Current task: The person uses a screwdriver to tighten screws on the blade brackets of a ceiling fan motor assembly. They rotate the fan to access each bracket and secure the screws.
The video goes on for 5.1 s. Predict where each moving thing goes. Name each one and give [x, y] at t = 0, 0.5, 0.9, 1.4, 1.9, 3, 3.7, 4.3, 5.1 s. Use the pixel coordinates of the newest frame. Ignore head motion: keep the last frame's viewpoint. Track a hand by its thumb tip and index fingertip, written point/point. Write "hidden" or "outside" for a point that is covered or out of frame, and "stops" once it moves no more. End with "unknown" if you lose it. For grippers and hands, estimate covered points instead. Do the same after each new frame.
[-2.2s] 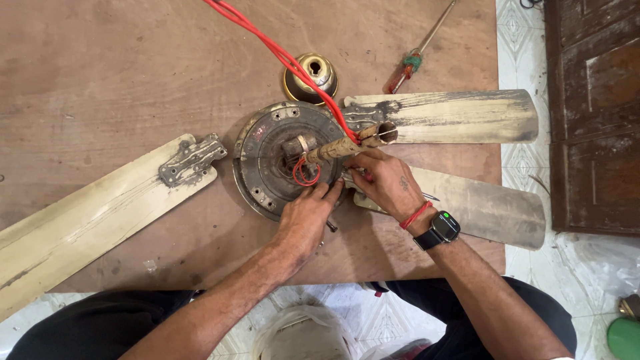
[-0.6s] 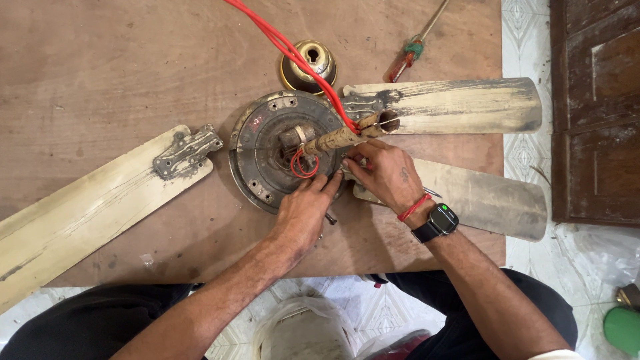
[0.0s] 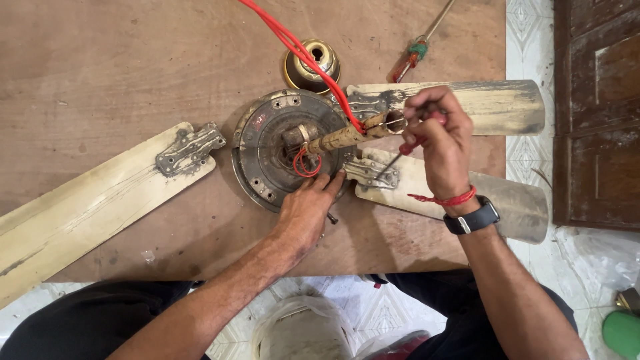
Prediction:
red-handled screwdriver: [408, 147] [397, 140] [395, 140] [390, 140] [386, 140] [395, 121] [402, 117] [396, 121] [373, 147]
right hand: [420, 126]/[417, 104] [421, 129]/[426, 120] [416, 128]/[424, 120] [409, 133]/[414, 124] [381, 132]/[393, 101] [400, 115]/[423, 72] [408, 105]/[433, 67] [401, 117]/[420, 73] [388, 149]/[395, 123]

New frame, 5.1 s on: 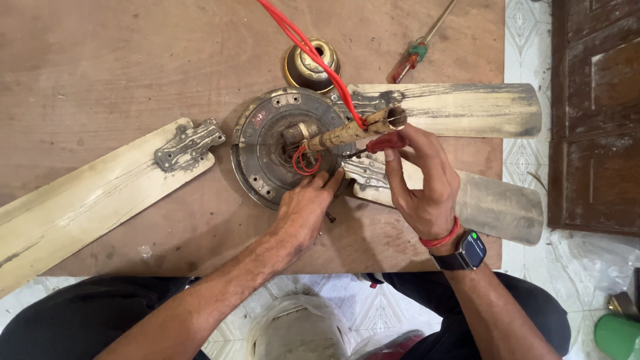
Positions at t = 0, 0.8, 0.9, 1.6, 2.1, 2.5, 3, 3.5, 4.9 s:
right hand: [390, 149]/[399, 122] [390, 148]/[404, 131] [387, 150]/[401, 133] [384, 153]/[399, 143] [388, 152]/[402, 143] [393, 151]/[402, 144] [392, 150]/[398, 137] [383, 155]/[395, 142] [388, 154]/[402, 150]

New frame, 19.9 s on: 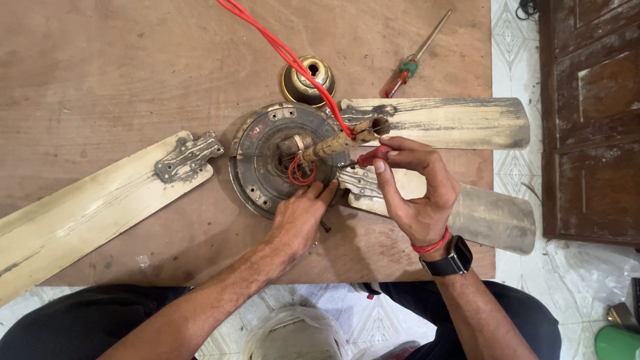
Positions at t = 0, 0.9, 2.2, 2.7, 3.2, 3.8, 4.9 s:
right hand: [379, 162]/[395, 157] [378, 159]/[396, 160] [377, 159]/[393, 152] [375, 158]/[386, 144] [374, 158]/[389, 144] [372, 159]/[390, 143] [365, 157]/[388, 146]

